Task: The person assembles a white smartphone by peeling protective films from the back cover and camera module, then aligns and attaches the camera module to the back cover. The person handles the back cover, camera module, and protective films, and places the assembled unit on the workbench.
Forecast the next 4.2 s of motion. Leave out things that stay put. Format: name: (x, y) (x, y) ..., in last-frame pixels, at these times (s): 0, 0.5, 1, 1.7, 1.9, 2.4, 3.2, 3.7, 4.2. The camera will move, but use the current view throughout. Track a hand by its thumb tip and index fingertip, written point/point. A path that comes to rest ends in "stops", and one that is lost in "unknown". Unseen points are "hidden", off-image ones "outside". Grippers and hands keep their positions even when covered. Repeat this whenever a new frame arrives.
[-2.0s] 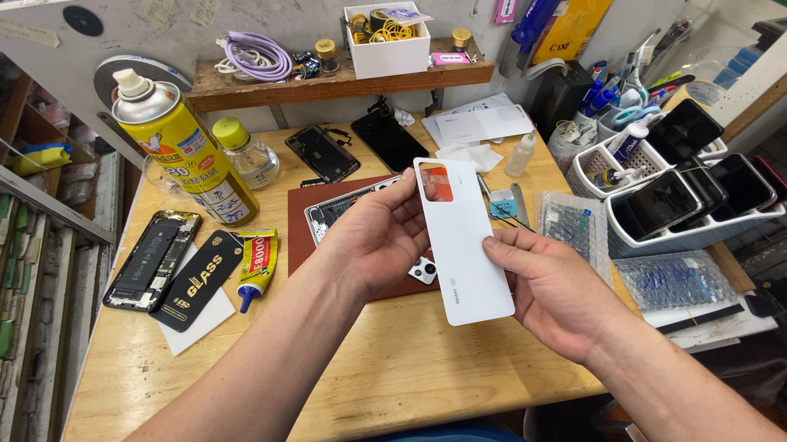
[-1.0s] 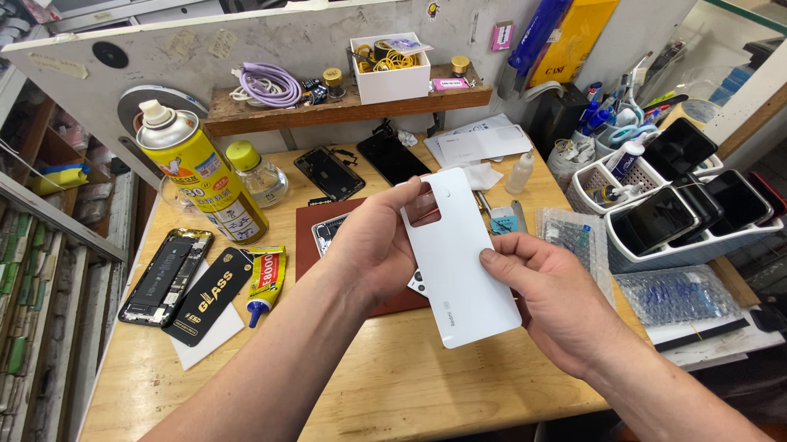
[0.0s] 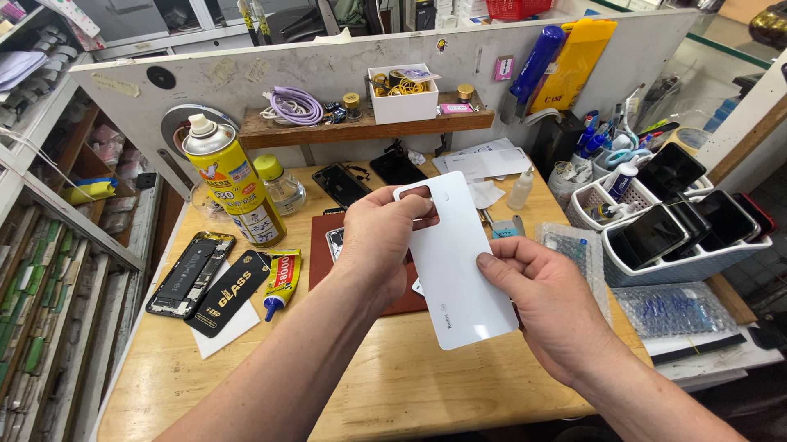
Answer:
white phone back cover: (456, 260) (453, 261) (467, 264) (507, 224) (507, 236) (515, 238) (586, 238) (587, 251) (575, 251)
small clear protective film strip: hidden hidden hidden (398, 249) (386, 264) (388, 261) (397, 267) (390, 276) (391, 281)
left hand: (428, 203)/(429, 194) (421, 204)/(424, 196) (418, 184)/(436, 193) (384, 254)/(385, 254) (379, 266)/(380, 269) (385, 262)/(384, 269) (392, 268)/(385, 276) (383, 277)/(380, 281) (385, 280)/(375, 282)
right hand: (487, 258)/(474, 258) (486, 258)/(472, 256) (494, 253)/(482, 255) (538, 228)/(525, 224) (537, 236)/(524, 231) (544, 243)/(531, 242) (565, 238)/(541, 237) (568, 254)/(544, 255) (558, 253)/(533, 255)

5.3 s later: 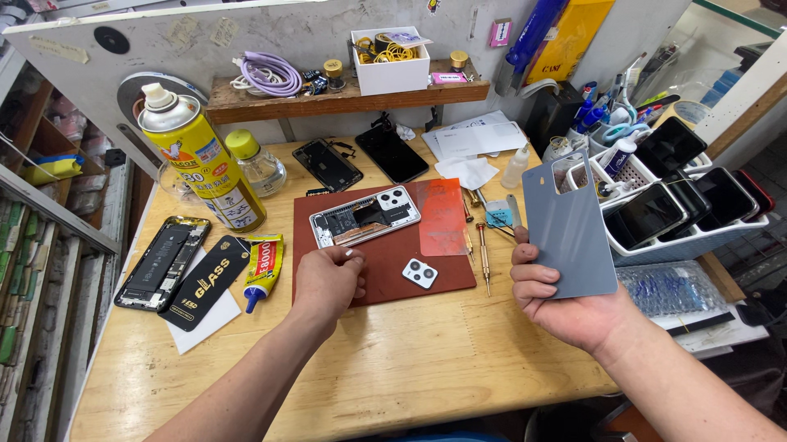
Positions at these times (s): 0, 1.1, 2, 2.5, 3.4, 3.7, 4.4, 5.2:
white phone back cover: (568, 227) (562, 225) (462, 224) (465, 226) (492, 217) (471, 233) (507, 209) (517, 182)
left hand: (361, 259)/(364, 260) (373, 279)/(351, 256) (420, 149)/(454, 149) (450, 171)/(439, 163) (409, 195)/(412, 192) (442, 175)/(435, 181) (403, 185)/(411, 198) (447, 232)/(450, 250)
right hand: (554, 230)/(523, 234) (547, 231)/(518, 234) (500, 202)/(482, 211) (498, 204)/(485, 214) (528, 199)/(512, 209) (507, 214)/(492, 224) (543, 195)/(525, 202) (550, 175)/(544, 178)

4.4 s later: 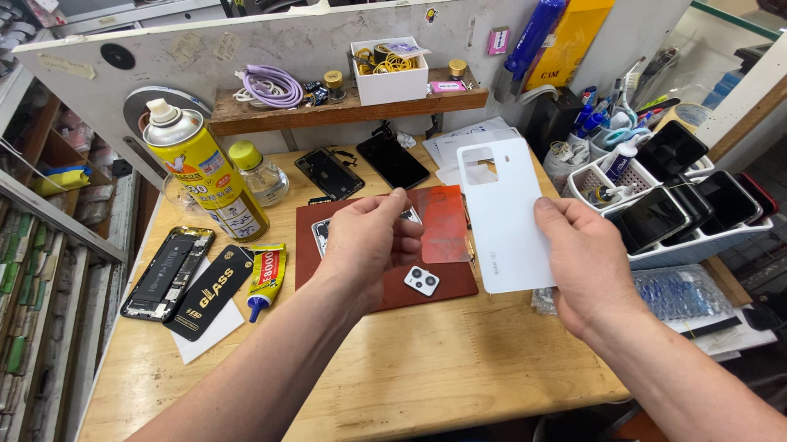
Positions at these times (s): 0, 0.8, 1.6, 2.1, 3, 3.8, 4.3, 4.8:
white phone back cover: (507, 216) (517, 190) (479, 213) (470, 217) (471, 239) (436, 240) (448, 235) (448, 235)
left hand: (404, 195)/(412, 207) (448, 240)/(451, 258) (451, 224)/(453, 224) (456, 197)/(439, 186) (430, 210)/(405, 188) (459, 201)/(442, 197) (459, 201)/(445, 194) (458, 189)/(434, 187)
right hand: (543, 202)/(525, 209) (549, 183)/(544, 185) (514, 212)/(499, 216) (486, 228)/(488, 225) (497, 235)/(490, 236) (441, 264)/(445, 252) (447, 246)/(450, 242) (448, 237)/(447, 238)

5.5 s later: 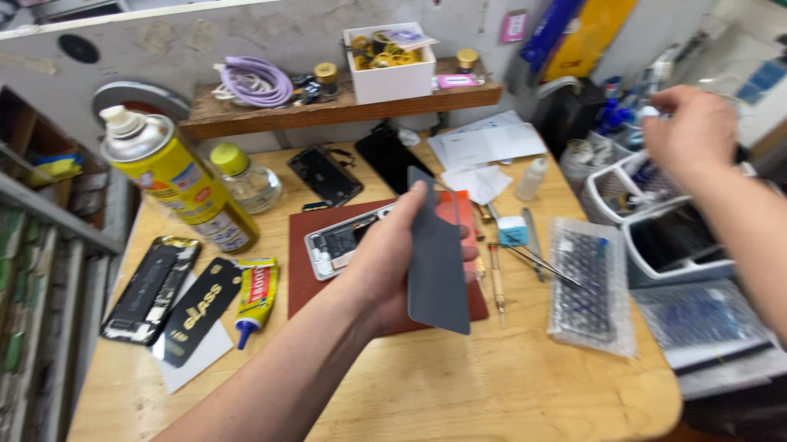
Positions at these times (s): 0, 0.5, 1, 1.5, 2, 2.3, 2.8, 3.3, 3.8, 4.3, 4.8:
white phone back cover: (438, 252) (442, 237) (416, 232) (396, 267) (369, 282) (457, 241) (489, 231) (495, 221) (483, 244) (482, 248) (484, 255)
teal and white glue tube: hidden hidden (652, 89) (534, 259) (507, 264) stops
left hand: (421, 183)/(467, 228) (414, 164)/(459, 189) (425, 178)/(435, 202) (435, 277)/(368, 194) (346, 247)/(355, 232) (376, 235)/(375, 227) (372, 258)/(360, 206) (351, 258)/(352, 254) (367, 280)/(365, 280) (365, 270)/(365, 275) (376, 263)/(376, 265)

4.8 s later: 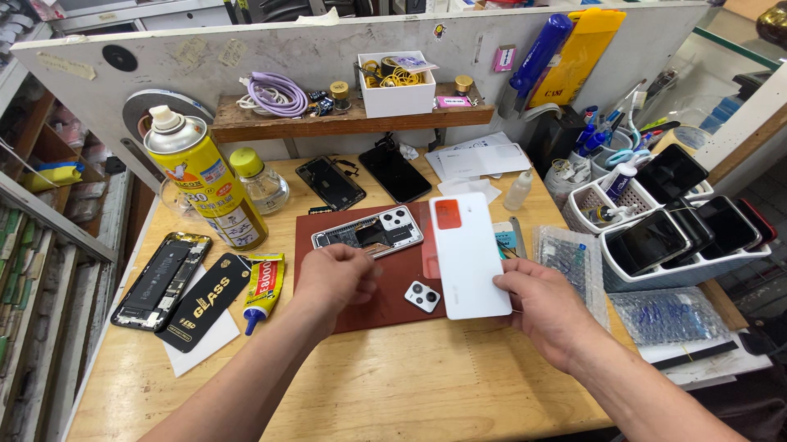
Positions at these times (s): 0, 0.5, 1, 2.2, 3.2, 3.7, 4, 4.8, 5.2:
white phone back cover: (470, 255) (490, 257) (492, 260) (489, 267) (462, 279) (444, 283) (454, 278) stops
white camera lens module: (422, 296) (422, 296) (422, 296) (392, 269) (376, 252) (403, 247) (412, 241) (425, 232) (426, 232)
left hand: (371, 260)/(370, 263) (370, 275)/(369, 267) (388, 275)/(398, 268) (399, 263)/(399, 260) (368, 231)/(384, 232) (363, 221)/(392, 228) (381, 215)/(405, 221) (414, 230)/(423, 215) (419, 244)/(428, 224)
right hand: (499, 278)/(486, 273) (519, 279)/(507, 273) (519, 279)/(507, 275) (520, 288)/(506, 281) (502, 281)/(487, 283) (487, 287)/(471, 289) (493, 280)/(479, 284) (492, 282)/(483, 288) (487, 285)/(481, 291)

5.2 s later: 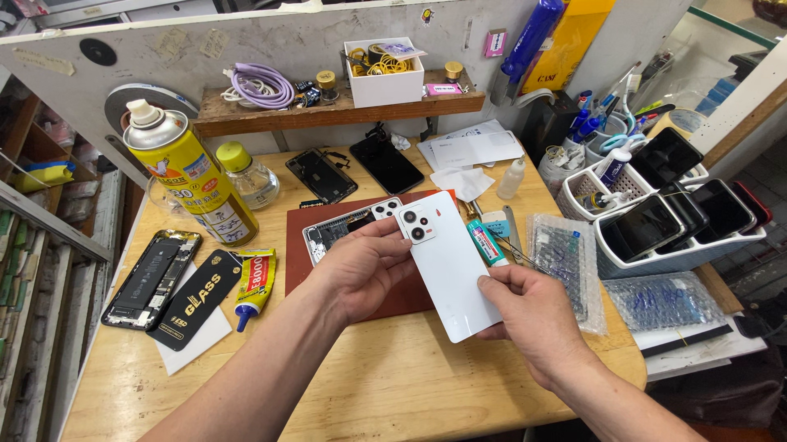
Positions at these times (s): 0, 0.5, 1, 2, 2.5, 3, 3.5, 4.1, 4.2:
white phone back cover: (450, 265) (450, 269) (456, 279) (403, 262) (411, 261) (449, 253) (413, 259) stops
white camera lens module: (416, 225) (422, 226) (426, 236) (379, 237) (386, 236) stops
left hand: (410, 236)/(419, 217) (413, 238)/(421, 217) (419, 227)/(427, 222) (380, 249)/(377, 240) (366, 239)/(357, 226) (396, 249)/(380, 225) (360, 249)/(344, 208) (364, 262)/(339, 208) (363, 262)/(341, 208)
right hand: (480, 276)/(475, 282) (476, 271)/(470, 265) (461, 258)/(458, 245) (391, 291)/(409, 245) (400, 284)/(418, 232) (433, 275)/(458, 228) (398, 285)/(419, 239) stops

